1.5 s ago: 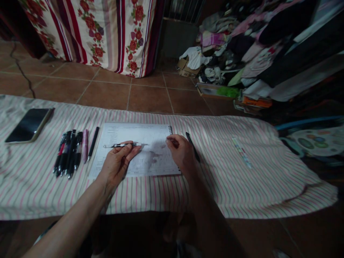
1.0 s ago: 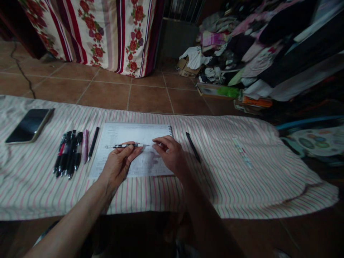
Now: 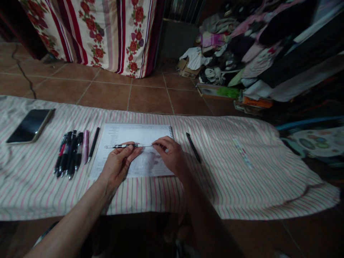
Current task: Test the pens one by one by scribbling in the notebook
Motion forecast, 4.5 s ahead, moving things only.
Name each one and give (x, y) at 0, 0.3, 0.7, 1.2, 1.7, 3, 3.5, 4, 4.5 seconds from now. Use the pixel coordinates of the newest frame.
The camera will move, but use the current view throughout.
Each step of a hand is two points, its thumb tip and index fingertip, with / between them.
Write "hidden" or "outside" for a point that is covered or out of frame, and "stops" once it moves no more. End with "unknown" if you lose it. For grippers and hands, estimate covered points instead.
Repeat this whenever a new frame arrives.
black and clear retractable pen: (124, 146) (121, 146) (118, 145) (118, 145) (119, 145) (122, 145) (125, 145) (132, 147) (129, 146)
thin white pen refill: (148, 146) (149, 145) (151, 143) (157, 141) (154, 144) (153, 144) (148, 143) hidden hidden
right hand: (154, 145)/(152, 146) (160, 144)/(157, 145) (167, 142)/(164, 144) (172, 141)/(169, 142) (166, 145)/(166, 148) (165, 144)/(164, 145) (151, 148)/(149, 143) (135, 154)/(135, 148) (131, 154)/(128, 150)

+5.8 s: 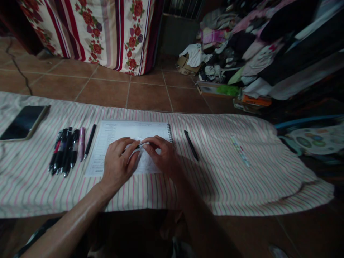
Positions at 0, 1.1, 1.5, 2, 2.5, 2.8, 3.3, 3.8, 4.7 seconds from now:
black and clear retractable pen: (138, 145) (136, 157) (135, 149) (135, 149) (136, 150) (136, 150) (133, 148) stops
thin white pen refill: hidden (148, 142) (149, 142) (149, 142) (153, 133) (153, 132) (155, 135) (156, 139) (150, 142)
left hand: (138, 154)/(142, 143) (129, 167)/(133, 158) (132, 155)/(135, 148) (132, 155)/(134, 148) (133, 156)/(135, 149) (133, 155)/(135, 149) (128, 153)/(131, 146) (127, 151)/(130, 146) (130, 152)/(132, 147)
right hand: (145, 145)/(141, 144) (163, 148)/(161, 148) (161, 148)/(160, 147) (163, 146)/(161, 147) (167, 138)/(162, 137) (166, 136)/(163, 135) (170, 133)/(168, 130) (171, 132)/(169, 130) (165, 134)/(163, 132)

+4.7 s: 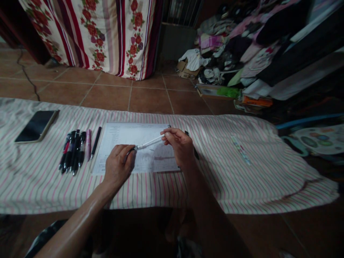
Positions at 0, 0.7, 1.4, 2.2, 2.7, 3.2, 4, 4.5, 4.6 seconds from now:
thin white pen refill: (153, 141) (147, 144) (145, 145) hidden hidden hidden hidden hidden hidden
right hand: (166, 133)/(164, 132) (153, 139)/(152, 139) (149, 141)/(148, 137) (164, 144)/(161, 143) (155, 148)/(153, 148) (152, 150)/(150, 151) (157, 144)/(154, 144) stops

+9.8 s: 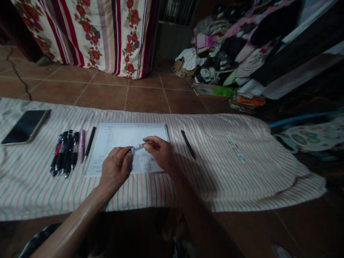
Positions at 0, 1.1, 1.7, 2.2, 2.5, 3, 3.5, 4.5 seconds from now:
right hand: (145, 146)/(143, 141) (163, 139)/(159, 136) (159, 145)/(155, 144) (153, 143)/(151, 141) (154, 144)/(152, 143) (153, 146)/(150, 144) stops

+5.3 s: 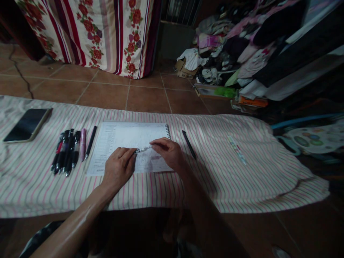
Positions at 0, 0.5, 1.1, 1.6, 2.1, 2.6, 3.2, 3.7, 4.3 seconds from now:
right hand: (153, 146)/(150, 145) (151, 147)/(148, 146) (148, 147)/(146, 148) (149, 148)/(146, 145) (148, 149)/(146, 148) (147, 149)/(147, 153) (146, 146)/(148, 158) (148, 148)/(144, 145) (146, 149)/(144, 151)

